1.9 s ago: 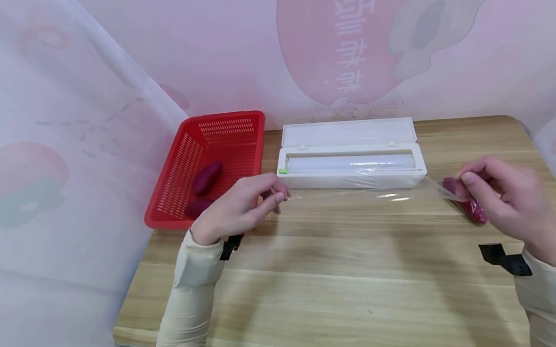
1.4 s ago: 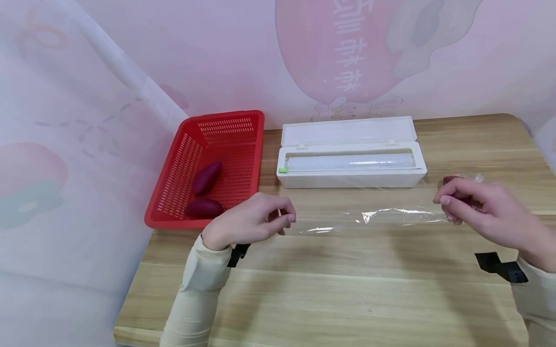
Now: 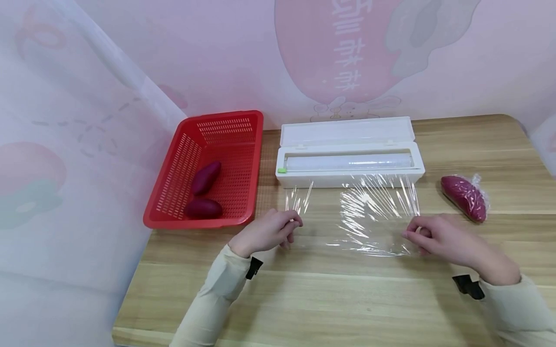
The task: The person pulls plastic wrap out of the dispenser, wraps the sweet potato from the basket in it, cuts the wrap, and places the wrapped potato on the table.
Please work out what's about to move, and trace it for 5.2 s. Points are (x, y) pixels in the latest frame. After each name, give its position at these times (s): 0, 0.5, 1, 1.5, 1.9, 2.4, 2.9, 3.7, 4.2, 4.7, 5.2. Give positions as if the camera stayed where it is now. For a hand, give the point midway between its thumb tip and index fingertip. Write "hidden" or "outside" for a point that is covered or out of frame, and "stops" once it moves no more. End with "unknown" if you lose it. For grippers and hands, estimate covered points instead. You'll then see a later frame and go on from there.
left hand: (289, 226) (293, 238) (293, 248) (293, 249) (295, 250) (293, 256) (294, 245) (288, 250) (288, 255) (287, 256) (289, 250)
right hand: (393, 237) (394, 245) (394, 252) (392, 259) (395, 264) (398, 271) (395, 266) stops

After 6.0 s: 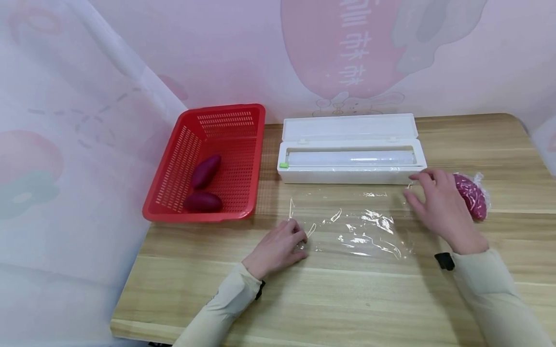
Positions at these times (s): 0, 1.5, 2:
left hand: (296, 247) (266, 197) (206, 127)
right hand: (396, 185) (397, 167) (397, 166)

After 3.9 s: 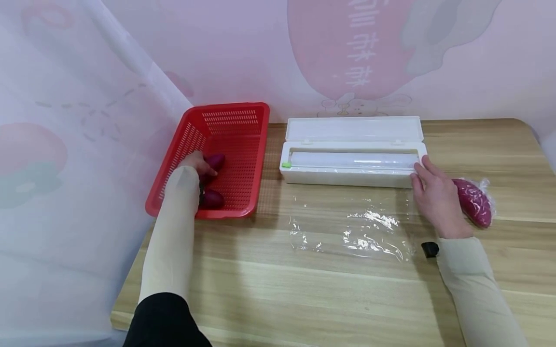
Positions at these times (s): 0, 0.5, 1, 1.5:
purple sweet potato: (212, 165) (211, 165) (208, 159) (212, 146)
left hand: (208, 168) (207, 168) (204, 159) (206, 150)

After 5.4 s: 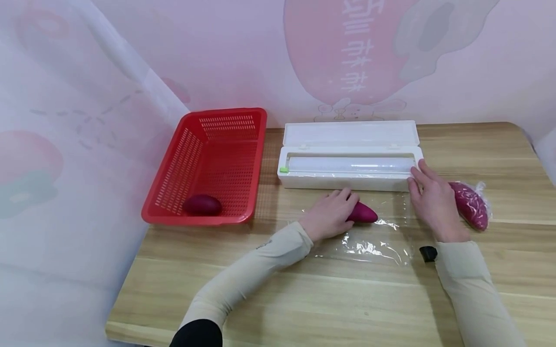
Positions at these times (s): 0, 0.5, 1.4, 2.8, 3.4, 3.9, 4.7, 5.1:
clear plastic wrap sheet: (358, 232) (358, 232) (358, 232) (350, 225) (351, 219) (352, 210) (350, 205) (349, 202)
purple sweet potato: (356, 212) (357, 215) (356, 213) (347, 202) stops
left hand: (343, 212) (343, 213) (342, 212) (288, 249) (287, 238) (290, 221) (290, 197) (289, 192)
right hand: (398, 172) (398, 172) (401, 184) (391, 261) (396, 253) (399, 233) (392, 206) (391, 199)

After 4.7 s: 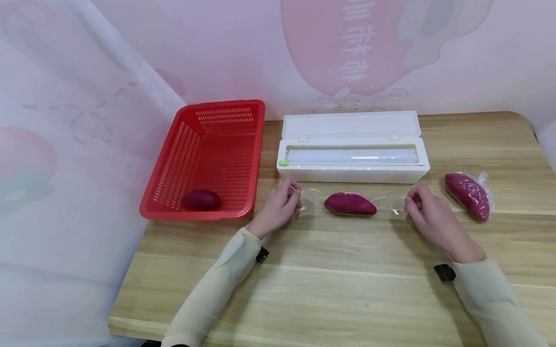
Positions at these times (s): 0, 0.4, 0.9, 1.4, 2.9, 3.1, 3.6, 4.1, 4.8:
left hand: (290, 191) (289, 186) (289, 184) (289, 185) (288, 188) (288, 188) (289, 187) (289, 187) (274, 179)
right hand: (394, 199) (392, 192) (388, 190) (386, 191) (385, 197) (384, 196) (383, 195) (383, 195) (395, 190)

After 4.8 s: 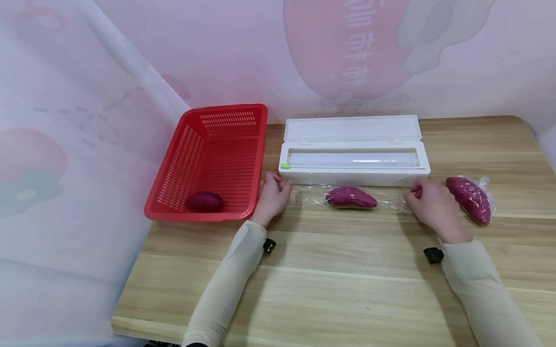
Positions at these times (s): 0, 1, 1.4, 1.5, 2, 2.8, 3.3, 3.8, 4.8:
clear plastic wrap sheet: (351, 197) (342, 207) stops
green slide cutter: (285, 166) (285, 166) (285, 166) (285, 166) (286, 165) (289, 166) (290, 166) (294, 167) (310, 165)
left hand: (277, 181) (283, 163) (281, 163) (279, 163) (274, 165) (278, 173) (278, 172) (279, 172) (282, 163)
right hand: (396, 192) (322, 169) (287, 167) (281, 168) (271, 168) (272, 167) (276, 167) (278, 167) (294, 167)

